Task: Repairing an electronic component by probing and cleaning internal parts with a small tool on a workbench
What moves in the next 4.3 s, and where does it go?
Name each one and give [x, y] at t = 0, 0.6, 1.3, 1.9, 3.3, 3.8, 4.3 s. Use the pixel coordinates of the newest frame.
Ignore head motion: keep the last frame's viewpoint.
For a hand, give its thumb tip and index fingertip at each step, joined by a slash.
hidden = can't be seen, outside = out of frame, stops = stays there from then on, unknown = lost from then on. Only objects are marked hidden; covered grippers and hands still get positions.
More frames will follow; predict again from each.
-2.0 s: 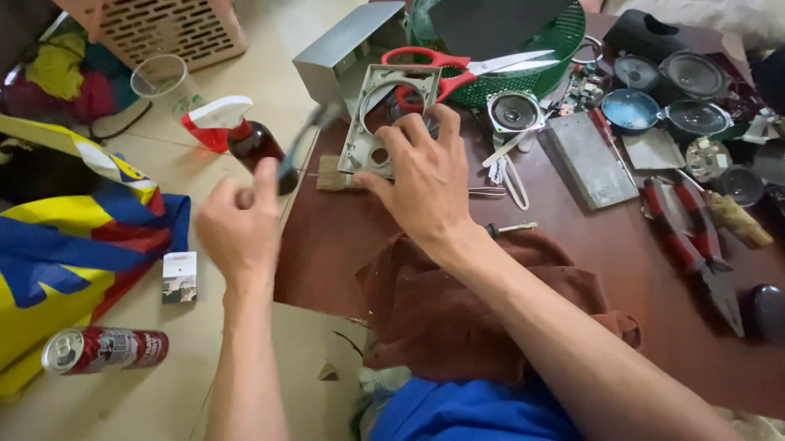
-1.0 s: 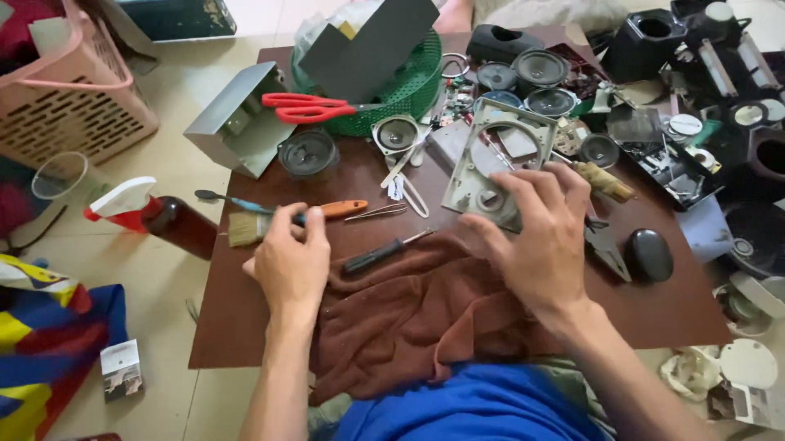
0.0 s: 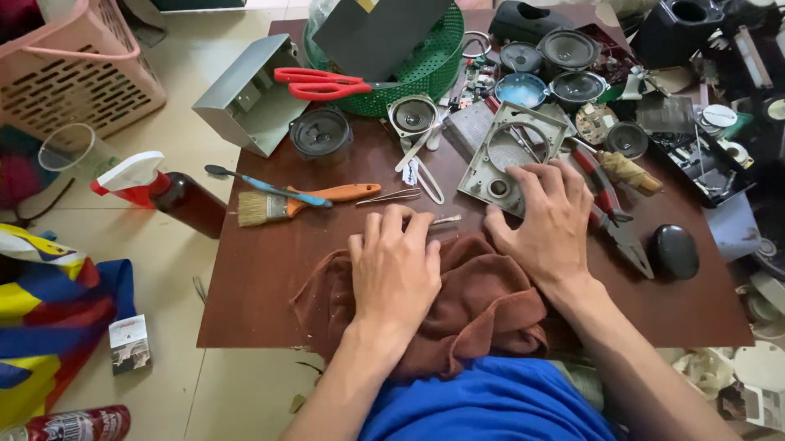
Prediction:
grey plastic speaker front panel: [514, 159] [515, 160] [515, 160] [512, 166] [483, 199] [442, 225] [451, 229]
small black-handled screwdriver: [430, 224] [445, 217] [461, 232] [420, 224] [440, 224] [441, 226] [453, 236]
left hand: [433, 251]/[430, 223] [446, 228]/[451, 216] [464, 241]/[470, 229] [426, 228]/[419, 218] [459, 219]/[459, 190] [462, 212]/[461, 209] [464, 232]/[474, 227]
right hand: [494, 214]/[509, 173] [494, 208]/[495, 188] [495, 212]/[507, 221] [553, 204]/[507, 164] [495, 194]/[501, 195] [467, 221]/[477, 253] [479, 211]/[505, 254]

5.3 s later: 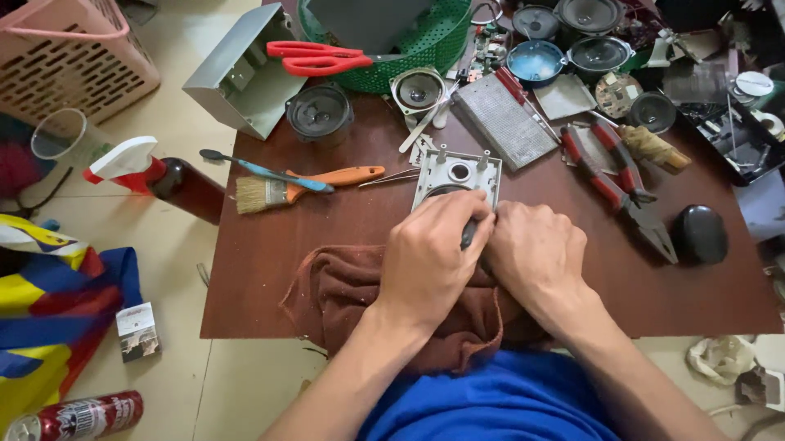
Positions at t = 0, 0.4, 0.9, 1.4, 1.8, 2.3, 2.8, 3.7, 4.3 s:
small black-handled screwdriver: [470, 229] [483, 221] [479, 216] [479, 210] [483, 219] [475, 227] [473, 210] [478, 209] [479, 207]
left hand: [489, 214]/[483, 219] [496, 212]/[489, 212] [491, 207]/[487, 209] [493, 201]/[486, 202] [495, 203]/[489, 209] [492, 209]/[486, 216] [486, 198]/[481, 202] stops

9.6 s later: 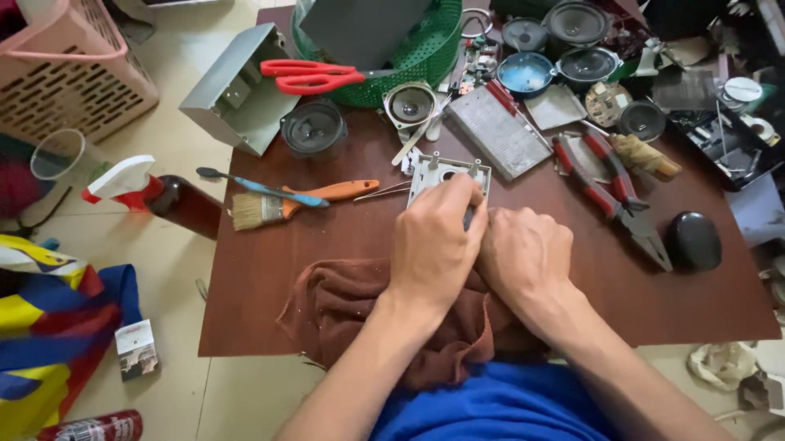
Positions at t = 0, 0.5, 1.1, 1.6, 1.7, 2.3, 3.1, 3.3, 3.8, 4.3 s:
small black-handled screwdriver: [469, 216] [472, 221] [470, 219] [463, 205] [461, 214] stops

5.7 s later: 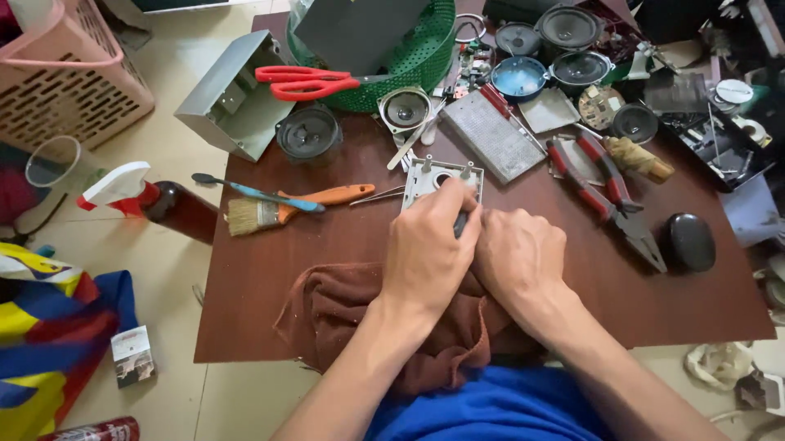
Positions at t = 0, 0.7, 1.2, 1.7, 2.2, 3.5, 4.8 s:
grey plastic speaker front panel: [439, 211] [436, 214] [434, 216] [437, 218] [435, 218] [446, 211] [503, 202]
small black-handled screwdriver: [461, 220] [473, 213] [473, 214] [473, 212] [468, 212] [421, 221] [439, 252]
left hand: [477, 210]/[472, 210] [485, 199]/[480, 198] [483, 200]/[477, 201] [484, 200]/[479, 199] [482, 201]/[475, 198] [446, 195]/[436, 208] [456, 232]/[447, 241]
right hand: [478, 214]/[491, 244] [486, 226]/[498, 250] [489, 226]/[498, 250] [492, 231]/[497, 251] [490, 231]/[497, 254] [471, 207]/[490, 222] [463, 239]/[479, 159]

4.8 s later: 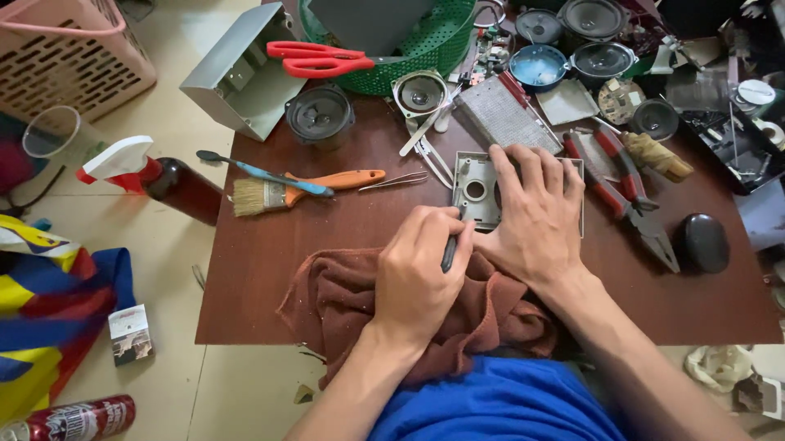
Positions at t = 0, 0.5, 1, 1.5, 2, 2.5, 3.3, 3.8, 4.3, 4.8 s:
small black-handled screwdriver: [453, 241] [455, 232] [454, 238] [452, 241] [452, 235] [448, 233] [444, 229] [428, 206] [401, 195] [416, 218]
left hand: [471, 221]/[461, 230] [468, 213]/[461, 220] [466, 216]/[461, 227] [467, 220]/[459, 229] [464, 214]/[457, 224] [462, 211]/[455, 221] [463, 209]/[454, 217] [456, 196]/[440, 189] [431, 189]/[416, 184] [445, 210]/[437, 206]
right hand: [474, 230]/[495, 149] [471, 228]/[494, 151] [468, 224]/[494, 150] [469, 224]/[497, 149] [472, 227]/[497, 148] [464, 223]/[496, 148] [461, 222]/[496, 149] [457, 222]/[498, 146] [444, 235]/[484, 154] [446, 244]/[477, 159]

